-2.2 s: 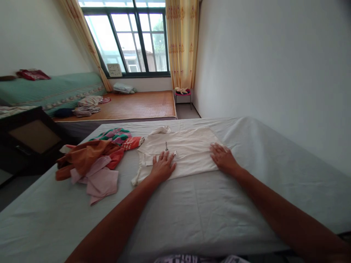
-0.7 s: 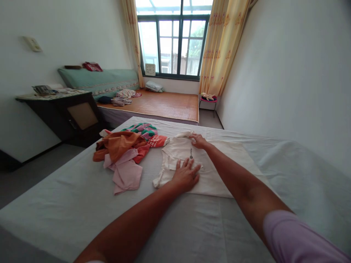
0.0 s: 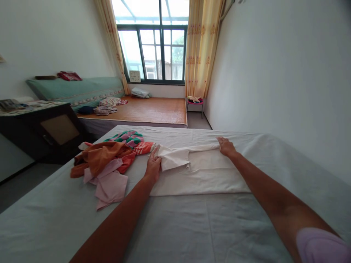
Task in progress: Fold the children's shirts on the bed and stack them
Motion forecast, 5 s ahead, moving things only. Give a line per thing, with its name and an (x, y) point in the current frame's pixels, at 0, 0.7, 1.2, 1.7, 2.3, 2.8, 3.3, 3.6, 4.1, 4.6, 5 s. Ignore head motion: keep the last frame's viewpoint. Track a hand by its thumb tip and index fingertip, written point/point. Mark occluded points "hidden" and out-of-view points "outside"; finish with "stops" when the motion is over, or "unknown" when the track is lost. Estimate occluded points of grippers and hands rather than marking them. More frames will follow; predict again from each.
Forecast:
white T-shirt with cartoon print: (197, 168) (199, 173) (193, 173) (192, 173) (196, 173) (198, 176) (197, 175) (198, 174) (201, 172) (198, 173) (198, 173)
left hand: (163, 157)/(161, 149) (160, 172)/(164, 164) (154, 153)/(158, 146) (154, 152)/(159, 150) (158, 166)/(161, 166) (159, 166)/(162, 166) (161, 161)/(159, 166) (159, 164)/(162, 156) (175, 172)/(176, 162) (175, 171)/(175, 162) (174, 170)/(173, 161)
right hand: (221, 146)/(215, 138) (234, 154)/(227, 154) (220, 158)/(218, 153) (223, 157)/(221, 152) (224, 157)/(224, 152) (190, 173)/(188, 161) (188, 164)/(185, 163) (189, 160)/(190, 155) (176, 174)/(175, 164) (217, 157)/(219, 152) (225, 156)/(226, 151)

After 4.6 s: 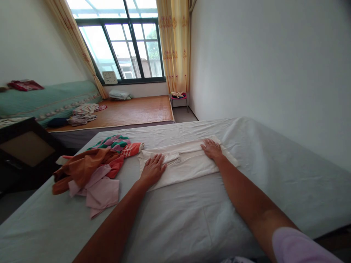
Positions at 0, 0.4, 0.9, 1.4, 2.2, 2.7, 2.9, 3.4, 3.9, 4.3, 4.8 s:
white T-shirt with cartoon print: (188, 163) (188, 163) (188, 163) (188, 163) (186, 163) (187, 163) (185, 164) (177, 165) (176, 166) (175, 165) (155, 171)
left hand: (165, 166)/(164, 157) (164, 164)/(162, 157) (162, 163)/(160, 156) (166, 165)/(166, 157) (164, 165)/(164, 157) (164, 165)/(164, 157) (164, 165)/(165, 157) (164, 165)/(164, 158) (163, 166)/(164, 158) (163, 166)/(164, 158) (141, 152)/(148, 155)
right hand: (202, 145)/(203, 140) (208, 142)/(209, 138) (202, 147)/(201, 142) (195, 149)/(192, 144) (214, 145)/(213, 142) (218, 143)/(224, 145) (217, 143)/(221, 146) (197, 144)/(197, 145) (189, 145)/(190, 146) (198, 155)/(200, 156) (168, 153)/(166, 147)

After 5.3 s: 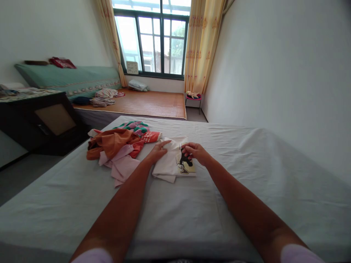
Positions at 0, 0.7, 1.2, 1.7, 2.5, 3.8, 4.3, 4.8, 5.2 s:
white T-shirt with cartoon print: (174, 159) (172, 155) (172, 154) (173, 157) (174, 159) (229, 144) (247, 157) stops
left hand: (169, 149)/(169, 140) (166, 161)/(168, 159) (161, 175)/(165, 170) (172, 158)/(170, 158) (167, 150)/(166, 144) (165, 146)/(163, 140) (165, 145)/(163, 139) (172, 160)/(172, 152) (162, 150)/(162, 151)
right hand: (184, 149)/(182, 149) (181, 163)/(177, 160) (172, 180)/(171, 172) (178, 166)/(175, 166) (184, 153)/(186, 145) (240, 136)/(237, 132) (280, 160)/(282, 159) (271, 155)/(270, 152) (201, 164)/(195, 158)

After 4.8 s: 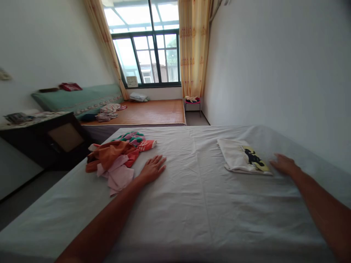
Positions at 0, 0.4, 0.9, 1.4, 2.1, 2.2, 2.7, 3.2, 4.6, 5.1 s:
white T-shirt with cartoon print: (243, 157) (243, 157) (244, 156) (239, 157) (263, 157) (270, 157) stops
coral T-shirt with white lettering: (138, 150) (138, 150) (138, 150) (138, 150) (138, 149) (138, 149) (153, 148) (194, 145) (195, 153) (194, 153)
green and pink striped garment: (131, 138) (131, 138) (131, 138) (131, 138) (131, 138) (131, 138) (131, 138) (131, 138) (158, 141) (146, 138)
left hand: (165, 166)/(166, 158) (155, 158)/(156, 158) (150, 153)/(149, 148) (150, 152)/(149, 148) (149, 151)/(148, 148) (148, 149)/(148, 149) (165, 142)/(166, 144) (166, 152)/(168, 150) (150, 143)/(151, 140) (135, 140)/(137, 139)
right hand: (265, 152)/(265, 149) (192, 168)/(187, 163) (226, 146)/(225, 139) (247, 152)/(253, 155) unknown

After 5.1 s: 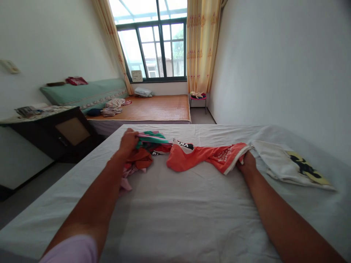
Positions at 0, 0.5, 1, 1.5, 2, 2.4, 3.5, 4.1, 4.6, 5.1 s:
coral T-shirt with white lettering: (200, 156) (198, 156) (201, 156) (201, 149) (201, 146) (201, 145) (208, 183) (205, 184) (204, 179) (205, 185)
green and pink striped garment: (149, 138) (129, 148) stops
rust brown garment: (139, 158) (140, 159) (127, 156) stops
light pink garment: (126, 178) (120, 182) (110, 183) stops
left hand: (138, 139)/(140, 138) (141, 160)/(142, 151) (160, 158)/(171, 151) (162, 130)/(162, 131) (168, 137)/(166, 132) (163, 150)/(164, 145) (148, 140)/(155, 149) (176, 152)/(174, 149) (177, 162)/(177, 155) (174, 141)/(172, 145)

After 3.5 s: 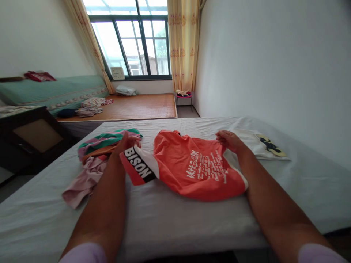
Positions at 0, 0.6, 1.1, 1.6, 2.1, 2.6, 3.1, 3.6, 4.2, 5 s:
coral T-shirt with white lettering: (192, 167) (190, 170) (189, 166) (190, 171) (192, 172) (194, 169) (190, 152) (189, 151) (191, 151) (187, 149)
left hand: (130, 133)/(139, 141) (160, 142)/(159, 141) (163, 154)/(163, 147) (158, 133)/(156, 137) (169, 140)/(173, 138) (152, 135)/(154, 134) (151, 107)/(150, 107) (150, 140)/(149, 136) (160, 153)/(162, 141) (140, 179)/(150, 174)
right hand: (220, 133)/(217, 137) (215, 142)/(216, 141) (216, 143)/(216, 143) (217, 147)/(213, 146) (217, 148)/(212, 146) (230, 135)/(234, 134) (219, 118)/(224, 115) (215, 147)/(211, 146) (229, 167)/(217, 161) (232, 168)/(226, 163)

